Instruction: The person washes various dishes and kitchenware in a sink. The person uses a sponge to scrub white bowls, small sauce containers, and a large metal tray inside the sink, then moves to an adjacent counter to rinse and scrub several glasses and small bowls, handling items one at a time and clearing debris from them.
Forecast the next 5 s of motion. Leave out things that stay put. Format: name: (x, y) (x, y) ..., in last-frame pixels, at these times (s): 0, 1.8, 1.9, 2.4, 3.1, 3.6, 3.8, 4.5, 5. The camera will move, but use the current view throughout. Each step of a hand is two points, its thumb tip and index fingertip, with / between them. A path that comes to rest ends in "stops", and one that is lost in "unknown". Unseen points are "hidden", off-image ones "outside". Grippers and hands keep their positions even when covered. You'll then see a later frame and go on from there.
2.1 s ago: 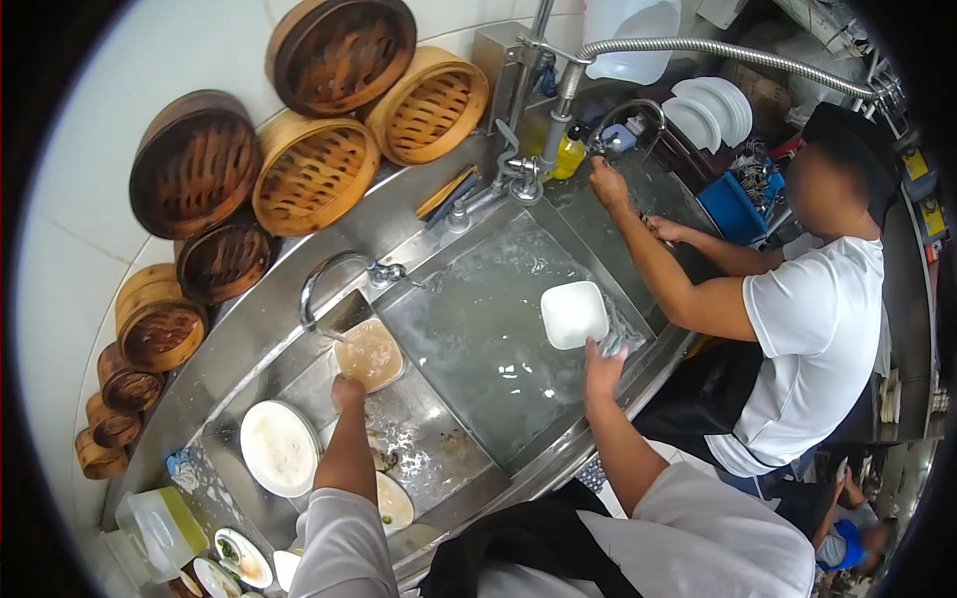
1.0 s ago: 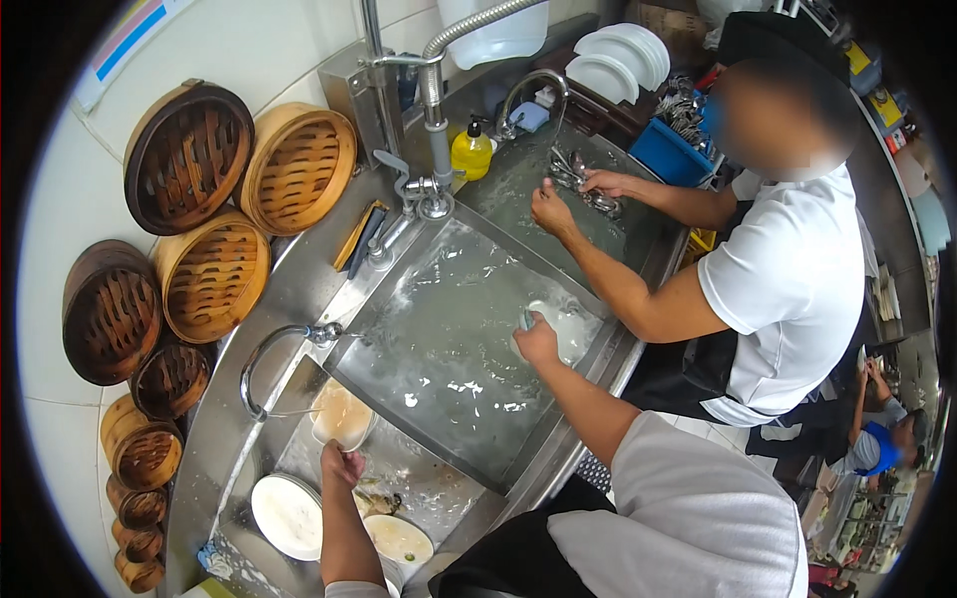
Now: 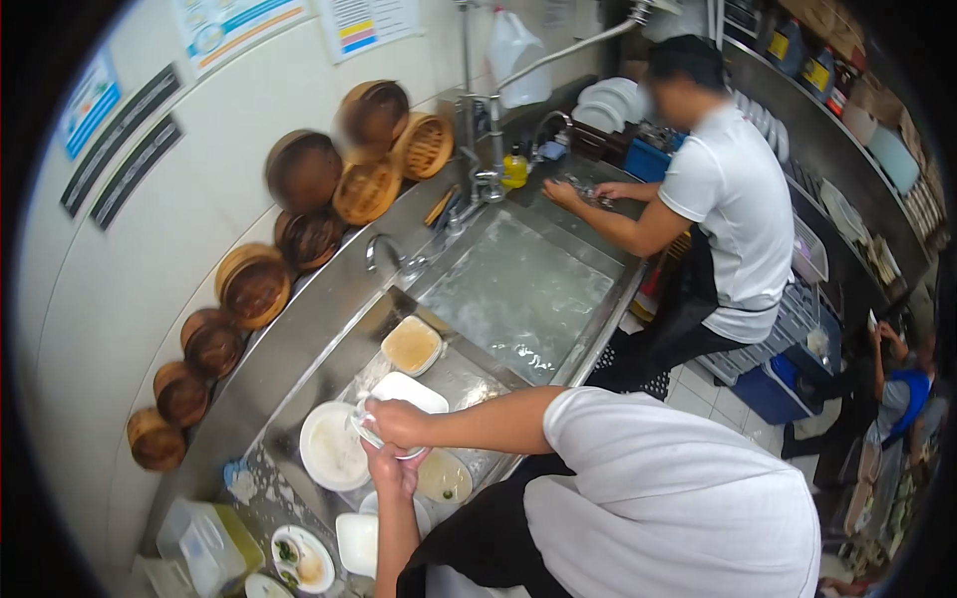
blue-gray sponge: (366, 431) (550, 334) (548, 331) (562, 340) (572, 349) (546, 304) (571, 288) (490, 324) (209, 567)
white square bowl: (405, 407) (537, 296) (540, 293) (581, 270) (581, 270) (566, 283) (580, 284) hidden hidden
white square bowl: (411, 345) (407, 345) (400, 350) (422, 356) (405, 363) (396, 364) (408, 362) (386, 399) outside
left hand: (398, 445)/(369, 415) (402, 343)/(396, 339) (397, 354)/(391, 354) (419, 380)/(419, 377) (396, 349)/(385, 359) (380, 373)/(383, 371) (397, 373)/(401, 371) (375, 434)/(372, 413) outside
right hand: (369, 420)/(375, 413) (547, 320)/(533, 327) (546, 316)/(531, 324) (553, 326)/(543, 341) (567, 336)/(560, 344) (538, 308)/(553, 294) (559, 292)/(575, 288) (490, 318)/(469, 316) (211, 562)/(199, 555)

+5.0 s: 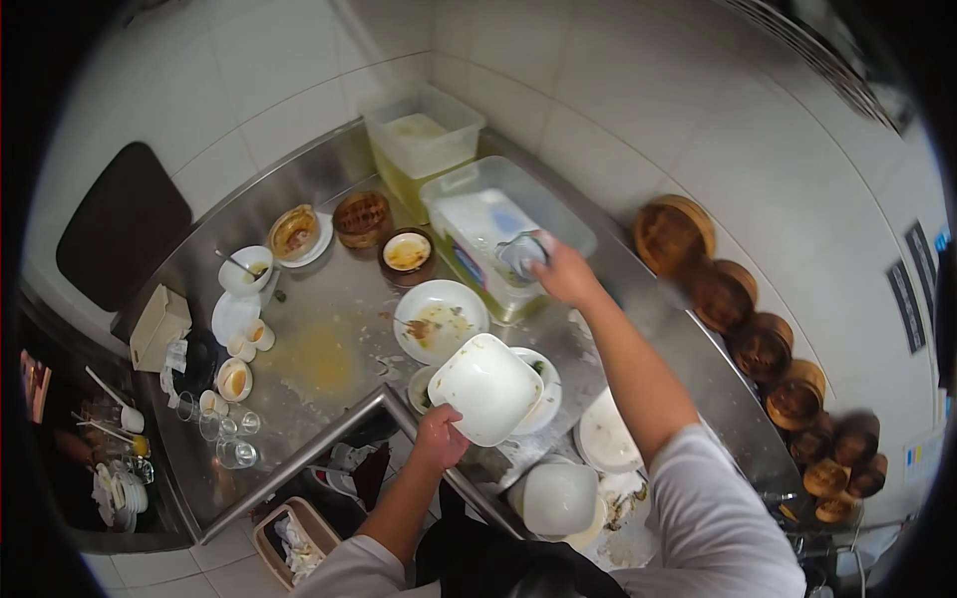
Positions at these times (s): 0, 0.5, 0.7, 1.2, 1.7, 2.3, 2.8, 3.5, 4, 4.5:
blue-gray sponge: (522, 254) (521, 264) (535, 372) (629, 446) (692, 495) (685, 497) (679, 498) (718, 515) hidden hidden
white square bowl: (486, 389) (481, 361) (560, 360) (652, 448) (676, 488) (671, 490) (677, 479) (670, 498) (678, 530) (678, 542)
left hand: (458, 411)/(473, 381) (455, 373)/(461, 351) (530, 370)/(537, 336) (652, 412)/(657, 424) (680, 456)/(682, 460) (688, 471)/(686, 470) (664, 480)/(677, 461) (658, 496)/(668, 496) (671, 530)/(677, 530) (692, 539)/(684, 543)
right hand: (534, 265)/(535, 243) (517, 279)/(512, 265) (547, 390)/(535, 350) (647, 462)/(653, 453) (677, 518)/(681, 498) (671, 544)/(667, 528) (658, 518)/(692, 485) (695, 506)/(694, 503) (699, 559)/(700, 554) (700, 548)/(701, 544)

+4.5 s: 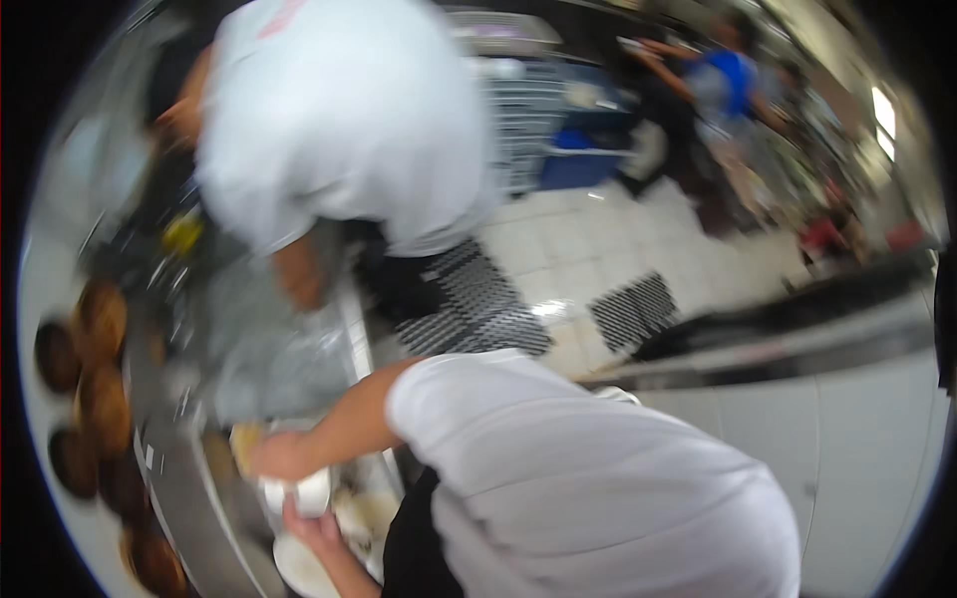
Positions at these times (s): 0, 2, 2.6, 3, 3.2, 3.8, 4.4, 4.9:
blue-gray sponge: hidden hidden (273, 569) outside outside outside (284, 585) (243, 532)
white square bowl: (296, 487) (245, 341) hidden hidden hidden hidden hidden hidden
white square bowl: hidden outside outside outside outside outside outside (307, 561)
left hand: (281, 491)/(287, 470) outside outside outside outside outside outside (302, 585)/(292, 562)
right hand: (273, 474)/(270, 468) (243, 316)/(251, 309) (285, 575)/(265, 567) outside outside outside outside (256, 568)/(258, 545)

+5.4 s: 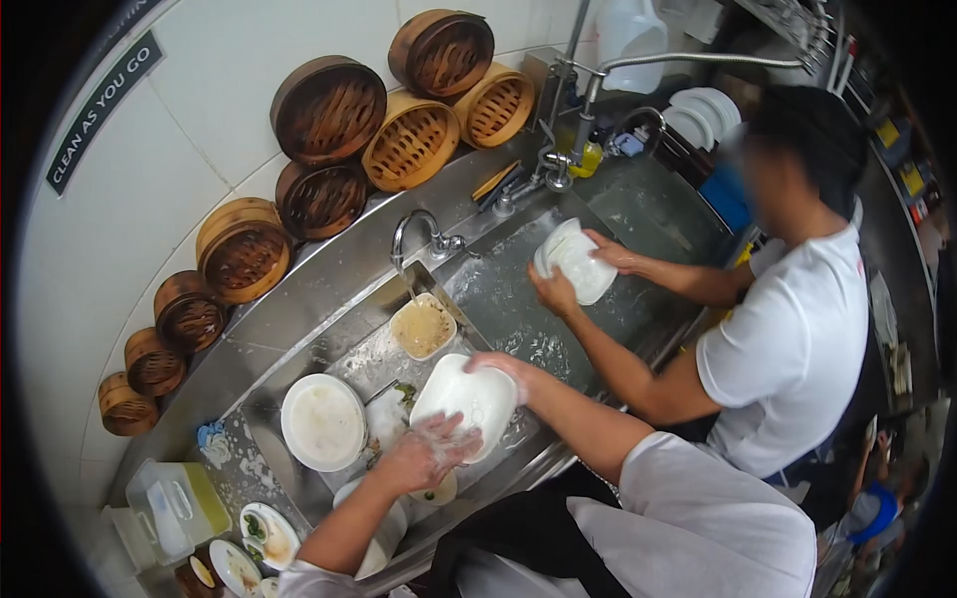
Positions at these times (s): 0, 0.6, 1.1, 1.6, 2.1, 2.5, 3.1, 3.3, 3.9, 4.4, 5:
blue-gray sponge: (478, 324) (552, 288) (552, 324) (563, 314) (412, 344) (324, 437) (378, 397) (399, 382) (471, 328) (554, 299) (565, 314)
white square bowl: (465, 405) (501, 293) (501, 293) hidden hidden hidden hidden hidden hidden hidden hidden
white square bowl: (423, 326) (424, 334) (432, 327) (426, 325) (434, 358) (363, 428) (330, 442) (345, 428) (437, 361) (514, 322) (504, 288)
left hand: (451, 443)/(464, 426) (417, 351)/(410, 354) (412, 339)/(414, 352) (422, 340)/(437, 331) (412, 388)/(416, 373) (353, 470)/(332, 439) (312, 475)/(328, 450) (297, 438)/(320, 416) (413, 385)/(412, 367) (512, 352)/(518, 335) (413, 340)/(416, 345)
right hand: (477, 359)/(466, 358) (540, 288)/(564, 275) (538, 333)/(539, 321) (552, 321)/(551, 307) (415, 366)/(394, 339) (331, 449)/(337, 437) (370, 483)/(346, 481) (345, 473)/(335, 459) (433, 350)/(432, 333) (544, 312)/(540, 297) (556, 318)/(559, 309)

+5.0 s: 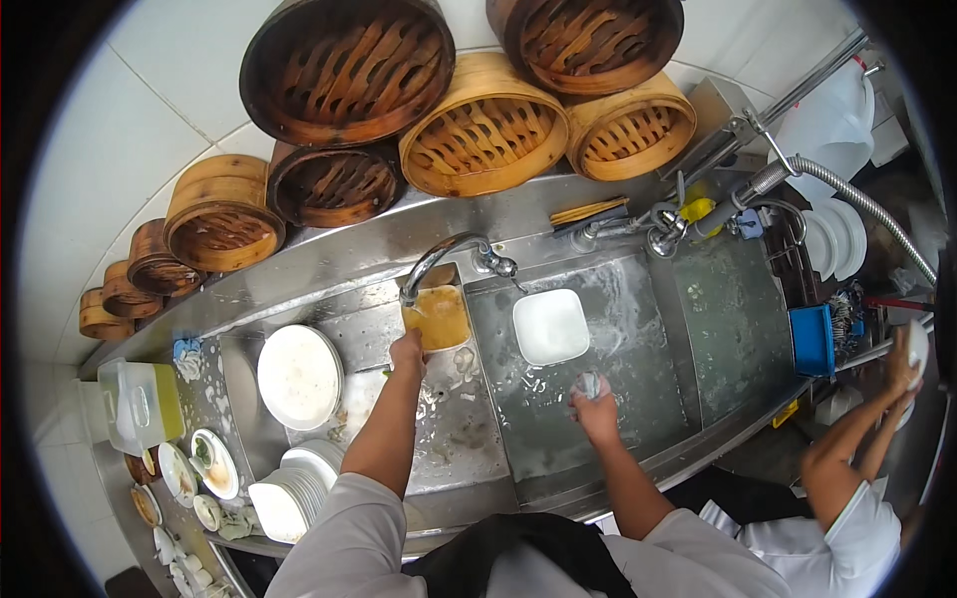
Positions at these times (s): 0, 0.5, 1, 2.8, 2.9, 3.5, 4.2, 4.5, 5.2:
blue-gray sponge: (589, 386) (596, 392) (592, 405) (176, 446) (204, 471) (279, 421) (262, 414) (280, 448) hidden
white square bowl: (435, 318) (444, 318) (440, 311) (191, 434) (208, 428) (326, 391) (307, 426) (277, 424) (282, 420)
left hand: (424, 328)/(425, 333) (440, 343)/(444, 346) (437, 311)/(443, 316) (192, 479)/(183, 451) (204, 470)/(191, 439) (286, 433)/(289, 407) (280, 469)/(273, 417) (260, 467)/(251, 421) (254, 462)/(253, 422)
right hand: (579, 387)/(586, 376) (579, 397)/(585, 378) (576, 413)/(582, 390) (171, 440)/(162, 432) (211, 477)/(200, 464) (282, 429)/(275, 409) (266, 424)/(251, 396) (286, 456)/(279, 415) (264, 444)/(263, 429)

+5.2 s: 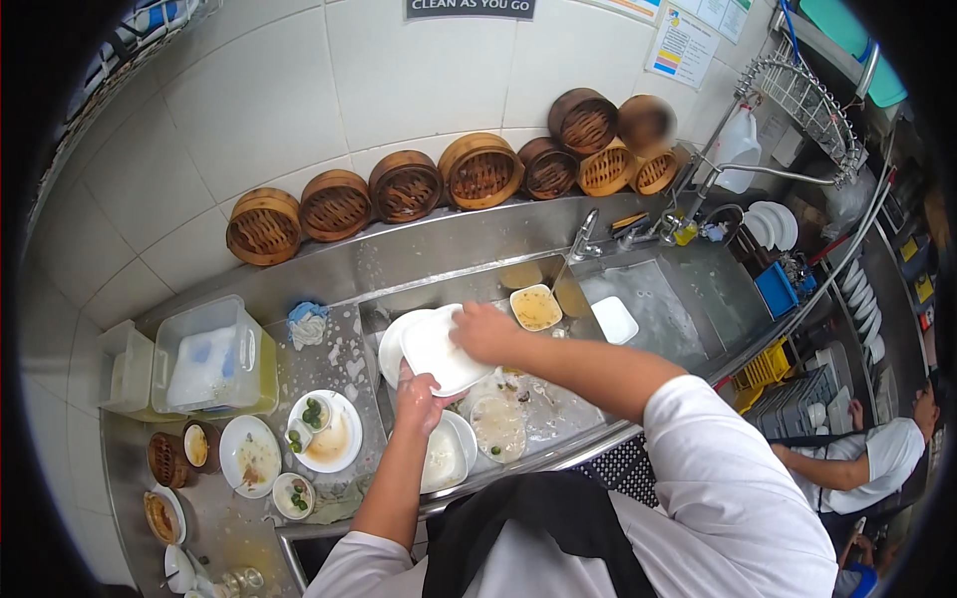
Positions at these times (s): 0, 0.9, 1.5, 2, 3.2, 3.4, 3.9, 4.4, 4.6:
blue-gray sponge: hidden hidden (565, 300) hidden hidden (637, 324) (667, 309) (683, 334) (663, 346)
white square bowl: (447, 350) (439, 344) (524, 349) (600, 350) (589, 346) (602, 335) (622, 291) hidden hidden
white square bowl: (535, 308) (535, 308) (535, 308) (535, 308) (519, 303) (509, 319) (541, 310) (550, 304) (547, 292)
left hand: (432, 373)/(422, 347) (422, 368)/(428, 338) (499, 337)/(515, 329) (605, 370)/(611, 364) (517, 327)/(519, 330) (505, 338)/(507, 338) (517, 329)/(522, 327) (544, 316)/(540, 317) (524, 295)/(514, 298)
right hand: (452, 347)/(449, 338) (477, 375)/(455, 360) (543, 293)/(542, 299) (613, 304)/(596, 307) (622, 339)/(628, 336) (639, 328)/(644, 315) (655, 308)/(664, 302) (677, 338)/(680, 328) (655, 350)/(658, 339)

